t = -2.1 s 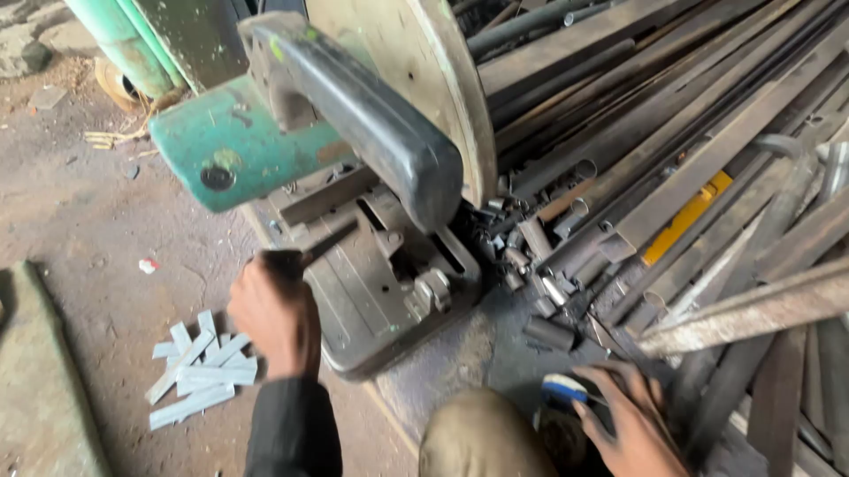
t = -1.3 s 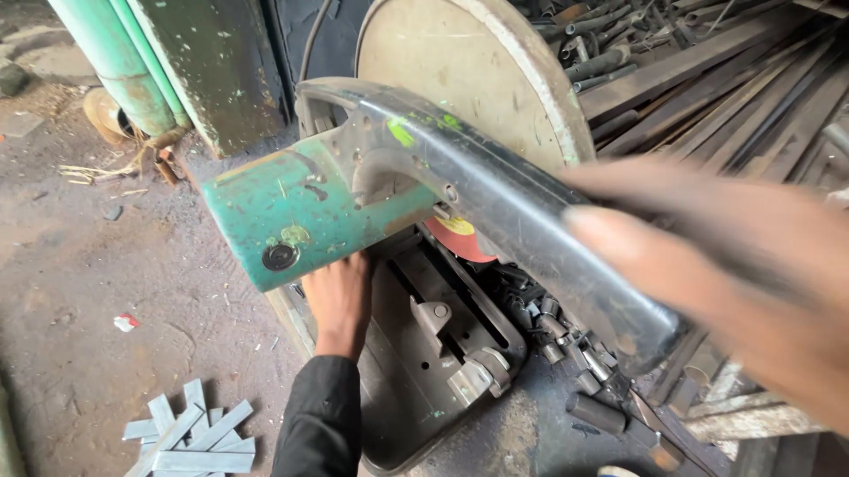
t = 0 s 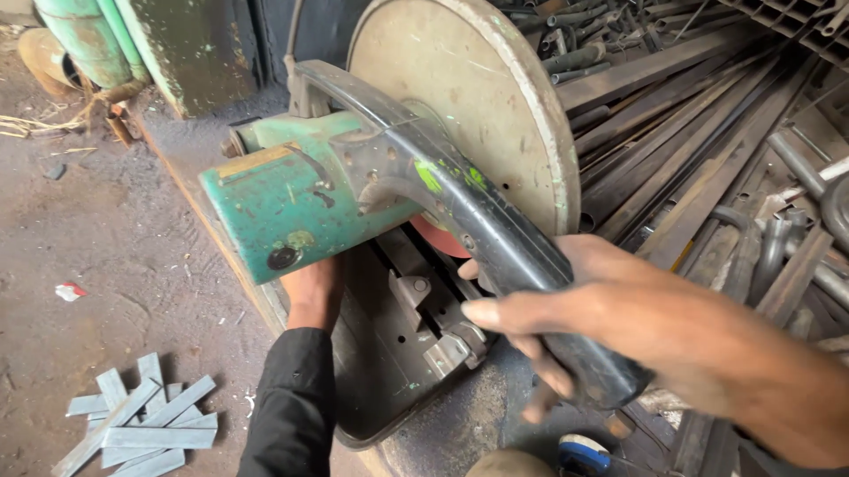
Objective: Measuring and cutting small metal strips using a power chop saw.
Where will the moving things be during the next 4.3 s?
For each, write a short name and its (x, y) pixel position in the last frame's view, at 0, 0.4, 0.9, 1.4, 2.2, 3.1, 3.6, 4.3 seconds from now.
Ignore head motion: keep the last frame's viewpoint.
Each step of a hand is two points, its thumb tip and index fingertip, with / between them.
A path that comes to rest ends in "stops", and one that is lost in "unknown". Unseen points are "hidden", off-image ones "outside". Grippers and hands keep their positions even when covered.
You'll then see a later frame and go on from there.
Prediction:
green chop saw head with black handle: (405, 166) (402, 164) (405, 174) (403, 177) (406, 179) (408, 184) (407, 189) (407, 192)
left hand: (334, 232)/(326, 226) (334, 231)/(329, 228) (339, 233)/(331, 225) (336, 234)/(330, 223) (345, 235)/(333, 222) stops
right hand: (471, 319)/(512, 324) (499, 327)/(490, 285) (503, 345)/(483, 299) (502, 345)/(488, 302) (509, 354)/(494, 318) (503, 367)/(483, 324) (498, 367)/(488, 328) (500, 370)/(495, 331)

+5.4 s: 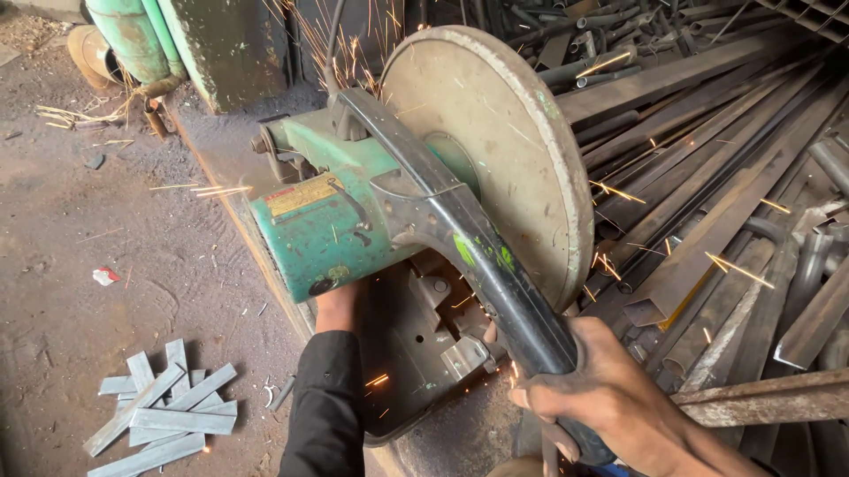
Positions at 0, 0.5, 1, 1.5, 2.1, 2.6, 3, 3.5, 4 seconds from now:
green chop saw head with black handle: (435, 201) (432, 198) (430, 137) (435, 141) (451, 147) (454, 144) (445, 142) (442, 144) (430, 144)
flat gray metal strip: hidden hidden hidden (396, 240) (561, 368) (520, 314) (558, 319) (569, 324) (524, 375)
left hand: (371, 244)/(365, 228) (359, 244)/(353, 225) (376, 260)/(371, 229) (376, 269)/(369, 242) (550, 354)/(535, 323) (523, 316)/(503, 286) (538, 303)/(523, 279) (544, 306)/(554, 285) (525, 397)/(540, 338)
right hand: (516, 397)/(499, 346) (510, 379)/(499, 338) (532, 267)/(539, 264) (542, 272)/(542, 278) (572, 273)/(575, 294) (577, 265)/(586, 293) (569, 268)/(566, 284) (572, 275)/(550, 280) (550, 277)/(535, 292)

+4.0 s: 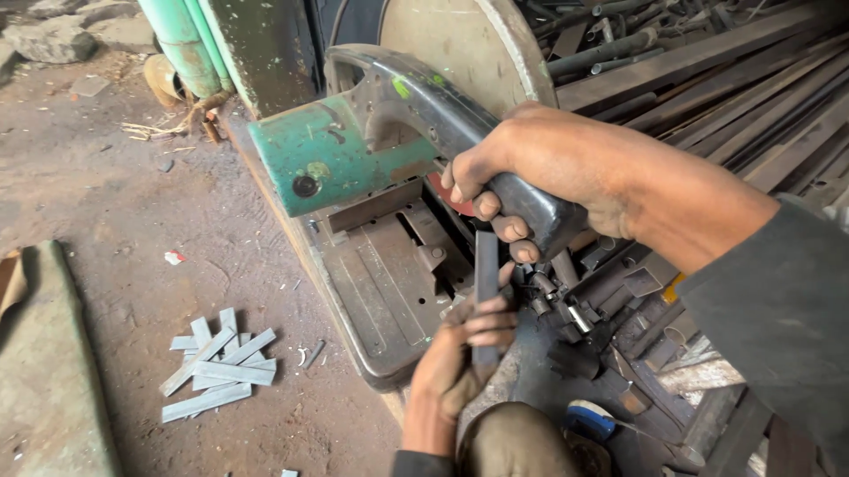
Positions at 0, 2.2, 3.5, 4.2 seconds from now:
green chop saw head with black handle: (402, 113) (407, 135) stops
blue and white tape measure: (590, 419) (590, 419) (497, 470) outside
flat gray metal strip: (486, 294) hidden (238, 394) (238, 394)
flat gray metal strip: hidden hidden (438, 445) (463, 443)
right hand: (455, 183)/(453, 200) (571, 166)/(550, 183) outside/(503, 440) outside/(675, 441)

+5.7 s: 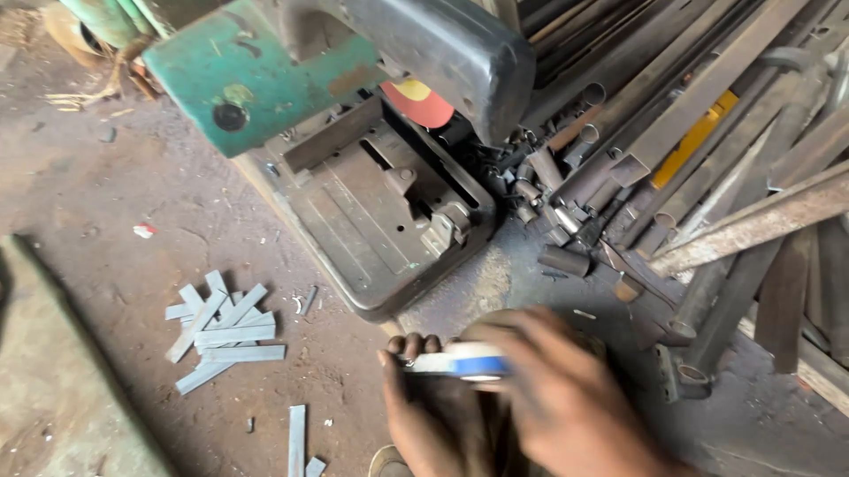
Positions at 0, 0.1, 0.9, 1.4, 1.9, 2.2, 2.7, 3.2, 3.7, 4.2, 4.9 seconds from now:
blue and white tape measure: (478, 362) (568, 364) (632, 338) (567, 374) (581, 373) (591, 369) (568, 367) (564, 362) (589, 359) (559, 370) (590, 315)
flat gray metal strip: (444, 372) (473, 357) (489, 358) (457, 382) (473, 378) (479, 368) (481, 368) (477, 368) (477, 365) (466, 362) (340, 255)
small white chalk piece: (584, 314) (584, 314) (584, 314) (589, 310) (595, 307) (579, 331) (561, 340) (543, 349) hidden hidden hidden
left hand: (377, 359)/(406, 341) (382, 361)/(402, 360) (398, 368)/(407, 383) (363, 412)/(372, 409) (368, 408)/(380, 406) (381, 384)/(394, 393) (391, 391)/(398, 392) (388, 384)/(396, 391) (392, 380)/(399, 386) (373, 377)/(406, 350) (333, 280)/(320, 283)
right hand: (499, 385)/(477, 336) (569, 393)/(557, 347) (649, 355)/(635, 313) (638, 347)/(620, 311) (603, 309)/(602, 299) (605, 326)/(589, 310) (554, 367)/(547, 349) (556, 360)/(540, 333) (614, 393)/(591, 344) (570, 398)/(562, 347) (580, 320)/(588, 299)

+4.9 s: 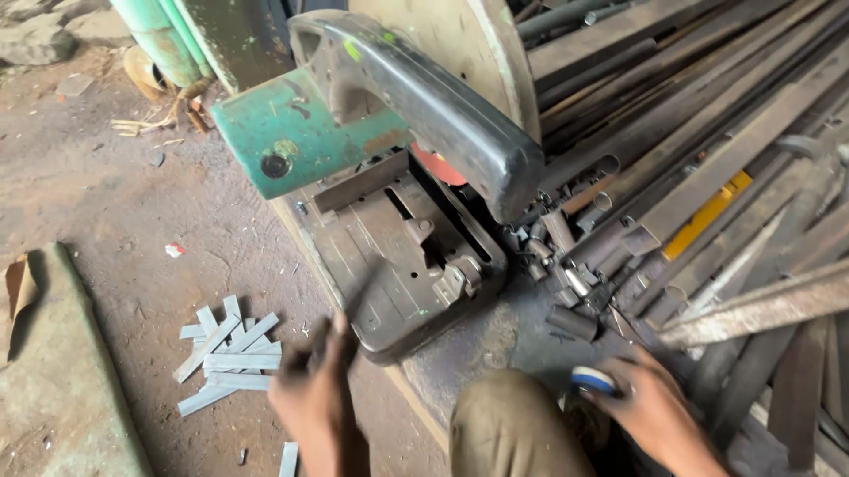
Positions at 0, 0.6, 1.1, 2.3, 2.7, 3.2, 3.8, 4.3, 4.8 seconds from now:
green chop saw head with black handle: (371, 93) (371, 93) (371, 93) (400, 117) (399, 122) (404, 127) stops
blue and white tape measure: (596, 383) (617, 383) stops
left hand: (347, 323)/(334, 324) (350, 194)/(332, 184) (349, 191)/(352, 176) (351, 202)/(354, 196) (353, 204)/(355, 198) (356, 204)/(355, 197) (357, 203)/(356, 196) (358, 200)/(355, 192) (364, 195)/(357, 185)
right hand: (585, 387)/(595, 366) (646, 343)/(629, 327) (679, 154)/(672, 151) (446, 238)/(454, 207) (446, 243)/(451, 220) (453, 254)/(450, 223) (448, 253)/(444, 224) (462, 263)/(470, 245) (463, 270)/(467, 254)

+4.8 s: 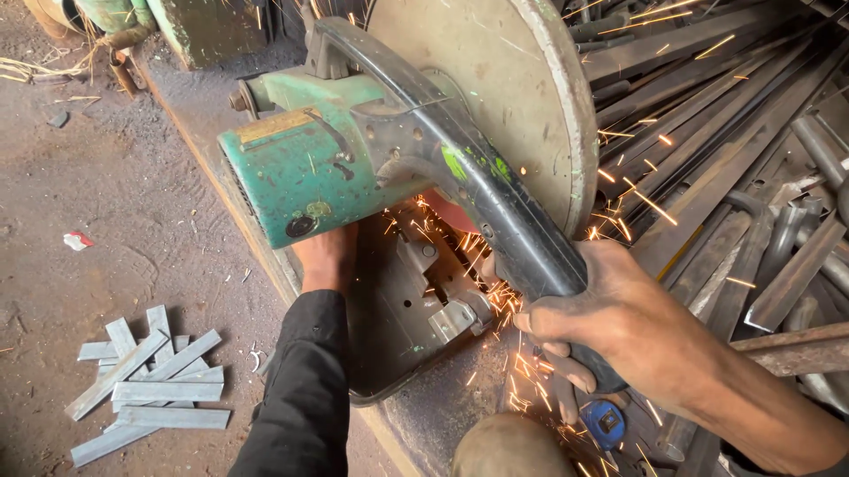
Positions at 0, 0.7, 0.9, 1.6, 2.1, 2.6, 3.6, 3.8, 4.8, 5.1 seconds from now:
green chop saw head with black handle: (424, 136) (423, 140) (424, 139) (424, 144) (426, 149) (426, 151) (431, 129) (423, 83) (400, 77) (390, 71)
left hand: (347, 197)/(339, 185) (350, 203)/(344, 194) (349, 201)/(346, 190) (358, 195)/(346, 179) (356, 205)/(342, 188) (354, 201)/(343, 185) (340, 203)/(339, 194) (354, 213)/(355, 177) (397, 211)/(382, 188) (384, 206)/(376, 200)
right hand: (525, 321)/(519, 298) (518, 326)/(510, 301) (521, 327)/(515, 301) (518, 337)/(510, 312) (514, 344)/(505, 324) (511, 351)/(497, 313) (498, 289)/(508, 254) (512, 187)/(546, 191) (562, 149)/(583, 166) (576, 154)/(582, 174)

